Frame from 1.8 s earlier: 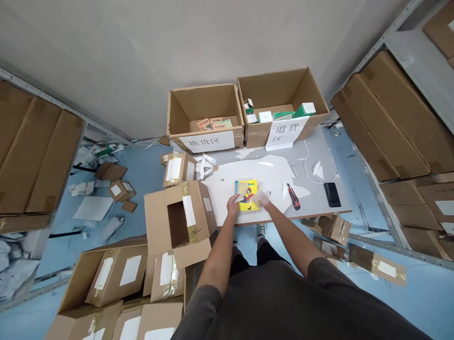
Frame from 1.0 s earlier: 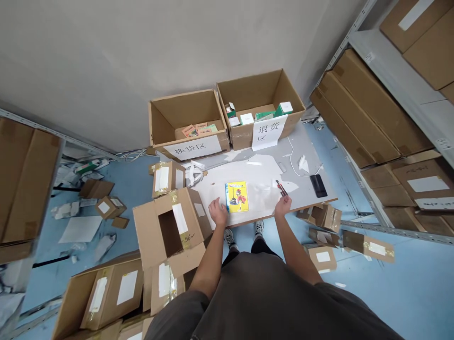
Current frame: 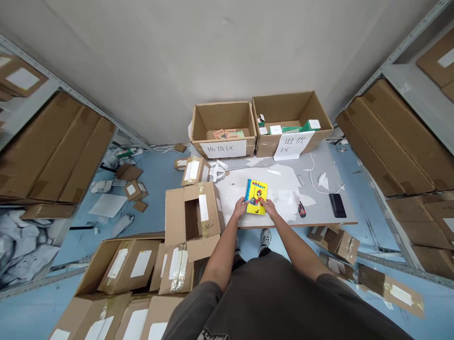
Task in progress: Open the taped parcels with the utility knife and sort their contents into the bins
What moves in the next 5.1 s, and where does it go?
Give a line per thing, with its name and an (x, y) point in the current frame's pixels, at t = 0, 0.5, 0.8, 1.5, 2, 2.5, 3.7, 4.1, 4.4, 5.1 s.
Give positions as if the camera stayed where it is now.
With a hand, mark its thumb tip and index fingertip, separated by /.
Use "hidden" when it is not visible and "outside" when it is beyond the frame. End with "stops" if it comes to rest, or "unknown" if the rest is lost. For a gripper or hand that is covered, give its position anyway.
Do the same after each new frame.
yellow picture book: (256, 197) (242, 185) (239, 184) (239, 184) (240, 184) (240, 185) (237, 176) (240, 182) (241, 183) (234, 171)
left hand: (251, 199)/(250, 199) (233, 193)/(232, 185) (228, 192)/(229, 185) (229, 191)/(229, 183) (230, 192)/(230, 184) (231, 194)/(230, 185) (251, 188)/(246, 180) (236, 187)/(238, 181) (233, 188)/(236, 180) (242, 180)/(237, 169)
right hand: (258, 199)/(263, 202) (248, 191)/(252, 187) (244, 189)/(249, 185) (245, 189)/(250, 184) (247, 189)/(251, 184) (247, 190)/(252, 185) (238, 197)/(241, 187) (248, 191)/(254, 177) (251, 191)/(256, 182) (237, 195)/(239, 183)

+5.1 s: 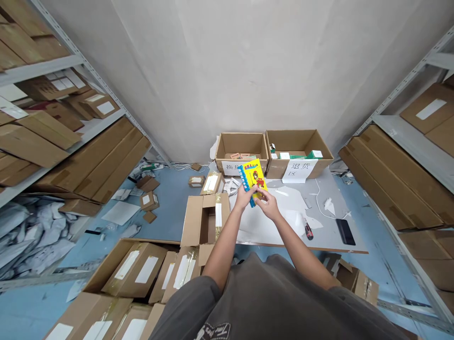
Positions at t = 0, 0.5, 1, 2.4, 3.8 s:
yellow picture book: (253, 179) (255, 181) (247, 154) (233, 153) hidden
clear plastic wrap: (296, 223) (296, 223) hidden hidden (274, 218)
left hand: (259, 186)/(255, 179) (251, 186)/(245, 174) (246, 174)/(243, 157) (233, 155)/(230, 143) (254, 224)/(253, 220)
right hand: (254, 198)/(256, 189) (261, 188)/(263, 186) (247, 165)/(257, 149) (249, 152)/(252, 139) (286, 230)/(285, 225)

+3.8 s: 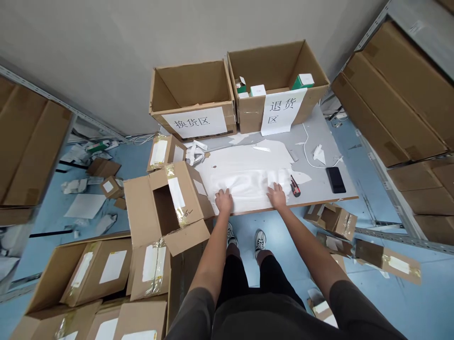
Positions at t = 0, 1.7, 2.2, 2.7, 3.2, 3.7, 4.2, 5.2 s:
clear plastic wrap: (252, 185) (151, 217) (162, 218) (170, 221) (164, 224) (189, 216) (360, 230) hidden
open cardboard box with flaps: (170, 208) (171, 213) (170, 213) (168, 214) (169, 215) (192, 204) (398, 233) outside
left hand: (230, 195)/(229, 190) (142, 228)/(128, 217) (148, 229)/(135, 218) (150, 228)/(142, 214) (161, 235)/(146, 210) (179, 226)/(185, 196) (338, 231)/(379, 206) outside
right hand: (269, 193)/(268, 188) (165, 211)/(162, 208) (161, 219)/(162, 210) (170, 228)/(170, 222) (184, 222)/(184, 197) (205, 214)/(214, 190) (358, 237)/(388, 227) outside

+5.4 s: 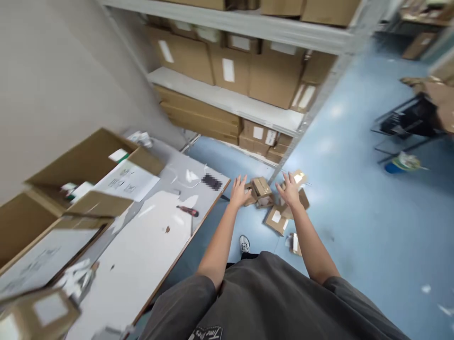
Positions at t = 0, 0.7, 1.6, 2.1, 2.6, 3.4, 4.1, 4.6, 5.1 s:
left hand: (250, 191)/(246, 176) outside outside outside outside outside unknown
right hand: (277, 184)/(283, 174) (128, 274)/(114, 257) outside outside outside outside outside outside outside

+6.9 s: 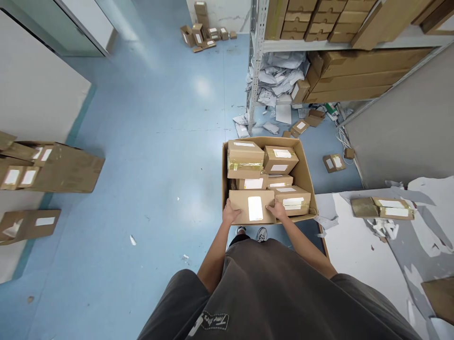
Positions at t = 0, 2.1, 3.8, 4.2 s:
large taped parcel with two labels: (245, 158) (251, 157) (252, 147) (250, 151)
right hand: (267, 206)/(273, 200) (241, 180)/(246, 165) (276, 152)/(274, 153) (270, 159)/(271, 159)

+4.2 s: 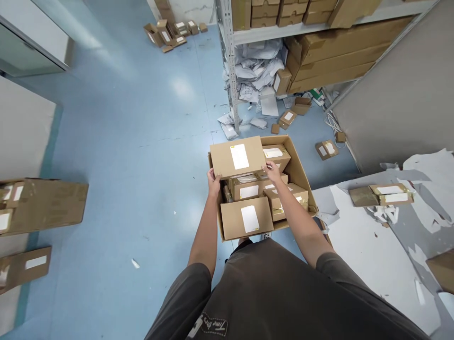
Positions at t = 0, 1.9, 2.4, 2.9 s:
left hand: (220, 170)/(213, 167) (243, 182)/(233, 181) (243, 196)/(232, 181) (233, 184)/(231, 173)
right hand: (261, 165)/(262, 164) (258, 177)/(257, 179) (263, 191)/(268, 185) (264, 178)/(268, 171)

